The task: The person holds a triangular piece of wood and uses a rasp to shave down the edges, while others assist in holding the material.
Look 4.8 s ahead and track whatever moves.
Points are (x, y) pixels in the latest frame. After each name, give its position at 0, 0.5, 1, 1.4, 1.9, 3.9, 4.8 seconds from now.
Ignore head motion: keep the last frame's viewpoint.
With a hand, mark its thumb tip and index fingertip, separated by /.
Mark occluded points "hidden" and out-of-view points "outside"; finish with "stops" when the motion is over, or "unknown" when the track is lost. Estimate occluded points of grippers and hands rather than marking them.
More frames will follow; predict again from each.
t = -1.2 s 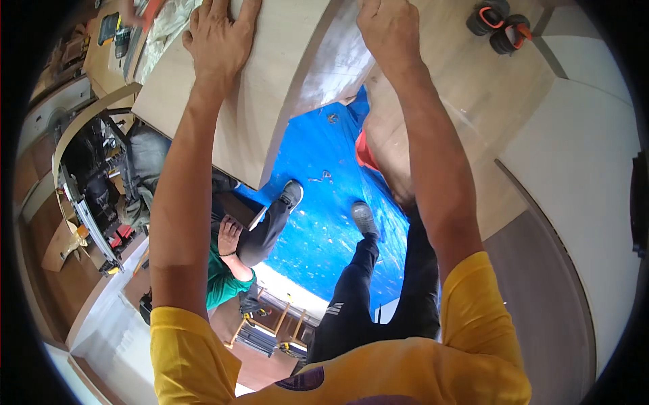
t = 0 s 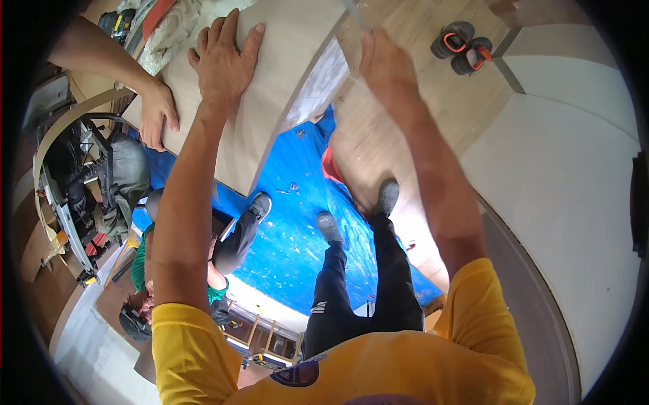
long flat metal rasp: (355, 14) (326, 73) (367, 13) (351, 26) (434, 160) (429, 29) (350, 5)
left hand: (262, 30)/(233, 11) (260, 34)/(230, 16) (261, 32)/(231, 15) (248, 42)/(221, 25) (322, 118)/(339, 92) (332, 52)/(301, 14) outside
right hand: (360, 58)/(367, 63) (356, 94)/(367, 101) (369, 69)/(380, 74) (376, 78)/(384, 88) (425, 190)/(419, 193) (435, 68)/(427, 61) (401, 38)/(404, 30)

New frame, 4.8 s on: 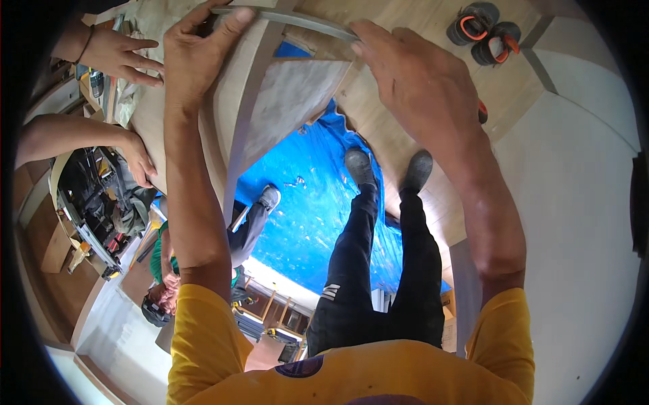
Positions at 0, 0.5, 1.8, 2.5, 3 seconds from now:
long flat metal rasp: (293, 18) (307, 18) (325, 3) outside outside
left hand: (240, 12)/outside (241, 10)/outside (258, 7)/outside (264, 21)/outside outside
right hand: (368, 55)/(373, 41) (376, 47)/(376, 24) (387, 16)/(390, 6) (400, 18)/(401, 8) outside

